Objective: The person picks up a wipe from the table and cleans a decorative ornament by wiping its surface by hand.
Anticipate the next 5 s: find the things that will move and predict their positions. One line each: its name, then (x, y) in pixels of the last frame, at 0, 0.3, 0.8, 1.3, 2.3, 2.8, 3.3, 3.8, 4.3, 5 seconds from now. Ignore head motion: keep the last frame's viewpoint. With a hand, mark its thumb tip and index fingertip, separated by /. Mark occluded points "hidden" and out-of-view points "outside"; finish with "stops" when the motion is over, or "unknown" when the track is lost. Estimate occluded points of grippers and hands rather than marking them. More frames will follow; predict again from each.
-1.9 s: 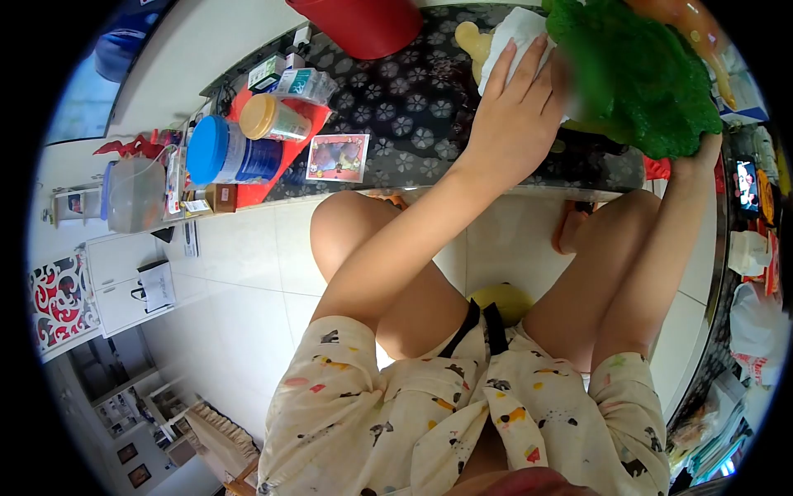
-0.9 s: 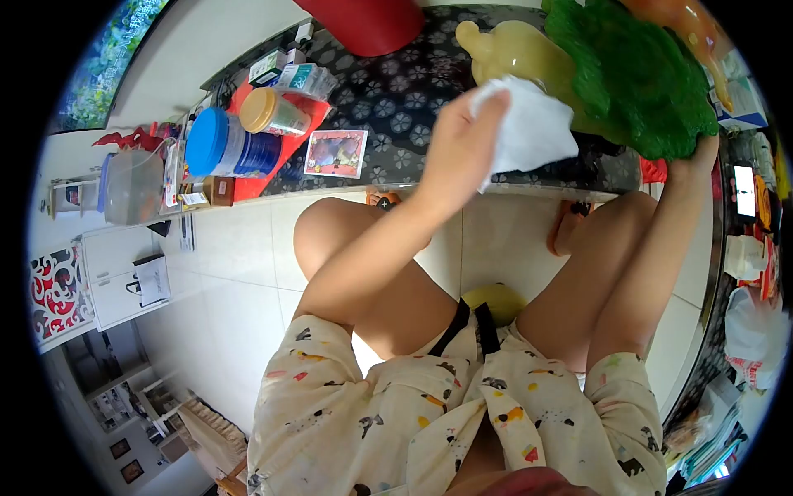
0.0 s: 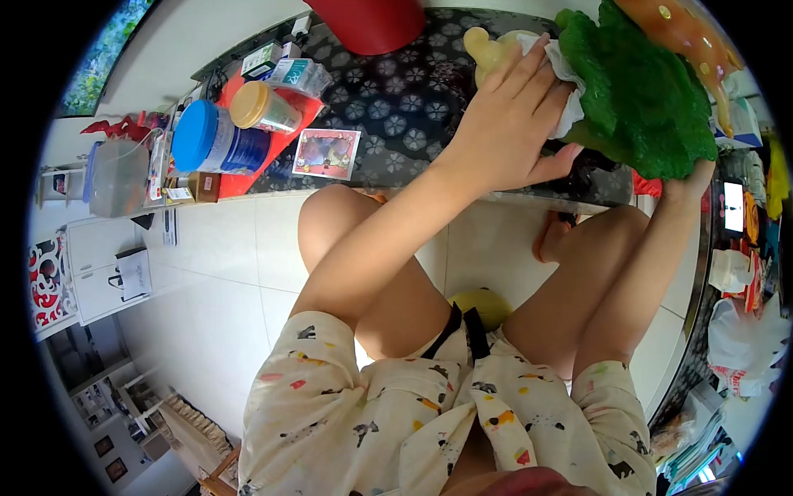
white cleaning wipe: (551, 77) (558, 93) (554, 96) (487, 83) (418, 112) (407, 71) (413, 59) (512, 45) (508, 48) (543, 62)
left hand: (567, 130)/(571, 89) (542, 109)/(569, 91) (528, 98)/(540, 91) (448, 36)/(500, 57) (416, 95)/(418, 89) (378, 42)/(407, 34) (407, 35)/(430, 26) (524, 54)/(501, 8) (504, 93)/(513, 31) (536, 87)/(543, 30)

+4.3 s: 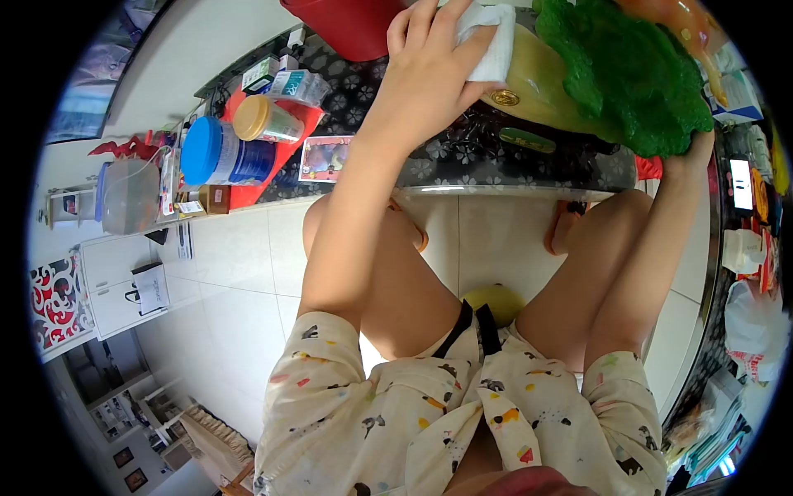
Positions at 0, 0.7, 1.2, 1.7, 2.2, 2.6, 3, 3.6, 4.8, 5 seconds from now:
white cleaning wipe: (487, 40) (524, 49) (539, 59) (545, 65) (540, 76) (545, 104) (514, 132) (499, 82) (420, 55) (486, 57)
left hand: (489, 84)/(489, 22) (520, 75)/(519, 17) (530, 69)/(533, 33) (547, 85)/(545, 51) (547, 122)/(550, 80) (546, 160)/(560, 106) (502, 121)/(515, 128) (502, 127)/(508, 69) (402, 50)/(415, 49) (496, 86)/(481, 51)

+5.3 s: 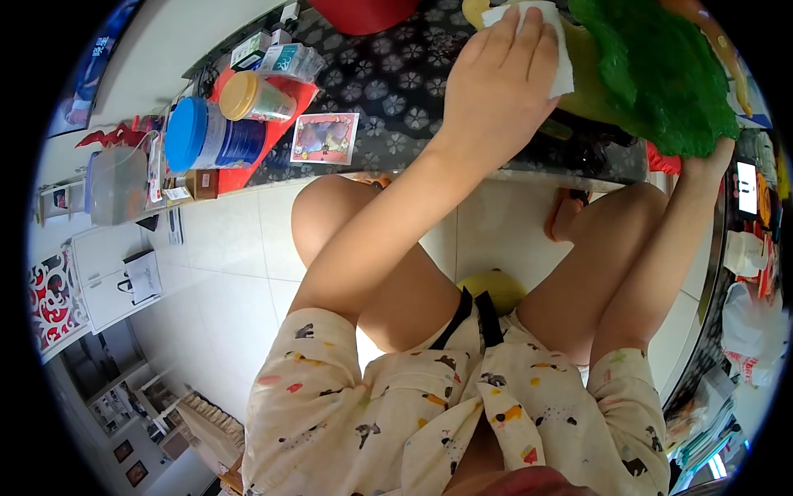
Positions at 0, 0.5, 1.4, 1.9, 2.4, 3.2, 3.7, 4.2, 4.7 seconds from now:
white cleaning wipe: (543, 43) (569, 86) (581, 87) (557, 81) (585, 60) (593, 85) (576, 76) (560, 52) (550, 45)
left hand: (549, 85)/(550, 37) (561, 120)/(579, 88) (569, 120)/(591, 84) (546, 99)/(550, 64) (585, 87)/(587, 48) (591, 123)/(598, 79) (574, 91)/(577, 76) (547, 41)/(572, 52) (516, 19)/(545, 18)

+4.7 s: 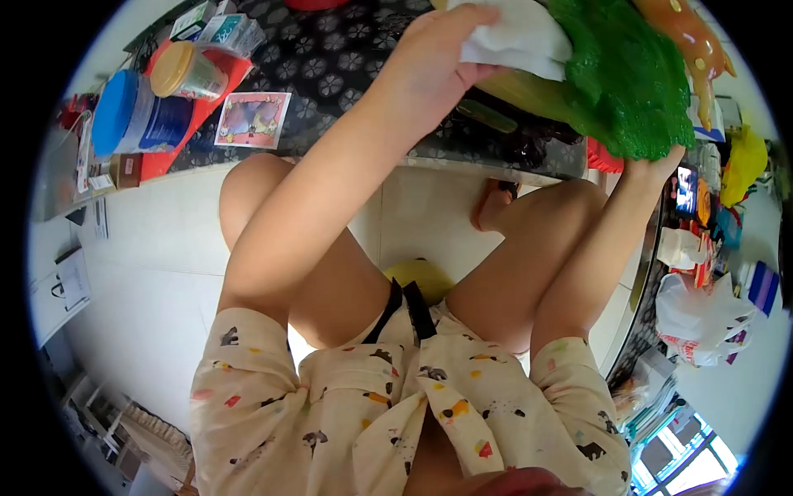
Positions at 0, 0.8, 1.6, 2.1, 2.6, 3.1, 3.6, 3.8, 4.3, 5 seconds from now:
white cleaning wipe: (518, 37) outside outside outside (598, 13) (594, 15) outside (596, 19) outside outside
left hand: (489, 6)/(519, 11) outside outside outside (576, 32)/(614, 15) (581, 21)/(603, 17) outside (588, 18)/(603, 9) outside (578, 9)/outside

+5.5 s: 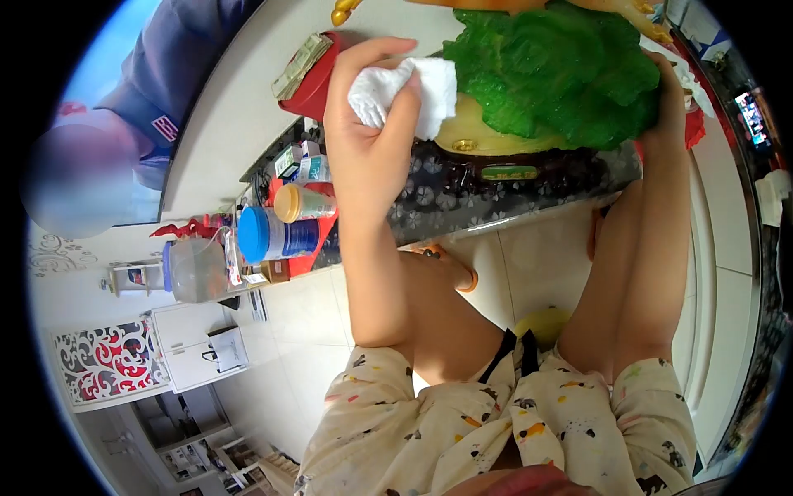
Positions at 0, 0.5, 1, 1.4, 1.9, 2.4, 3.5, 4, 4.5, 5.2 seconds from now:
white cleaning wipe: (404, 95) (417, 70) (433, 75) (436, 70) (436, 84) (437, 83) (390, 71) (428, 83) (412, 75) (398, 77)
left hand: (420, 78)/(404, 47) (449, 66)/(444, 50) (453, 72)/(449, 48) (458, 66)/(454, 45) (442, 86)/(457, 62) (431, 83)/(457, 63) (414, 63)/(410, 40) (430, 87)/(441, 69) (438, 74)/(433, 58) (420, 77)/(415, 65)
right hand: (645, 49)/(627, 46) (648, 53)/(627, 48) (650, 54)/(624, 45) (652, 58)/(627, 45) (648, 56)/(627, 46) (654, 49)/(627, 45) (666, 55)/(615, 29) (647, 56)/(619, 44) (644, 55)/(614, 42) (653, 52)/(625, 45)

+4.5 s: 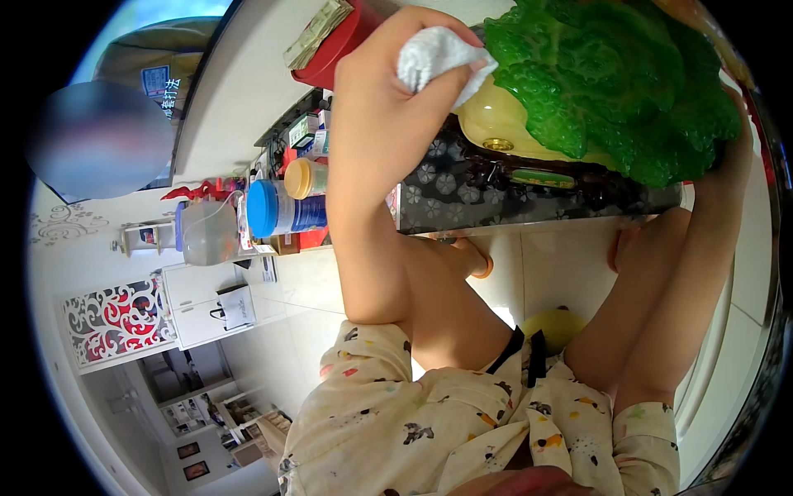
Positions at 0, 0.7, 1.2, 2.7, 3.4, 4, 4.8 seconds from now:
white cleaning wipe: (444, 61) (426, 61) (449, 62) (435, 46) (525, 28) (502, 25) (466, 26)
left hand: (478, 63)/(474, 42) (454, 64)/(449, 47) (487, 67)/(472, 54) (487, 48)/(462, 41) (537, 45)/(526, 23) (534, 51)/(523, 30) (482, 45)/(474, 18)
right hand: (717, 85)/(686, 60) (724, 83)/(694, 63) (718, 87)/(689, 62) (717, 89)/(693, 68) (720, 80)/(701, 70) (716, 82)/(696, 71) (715, 81)/(694, 67)

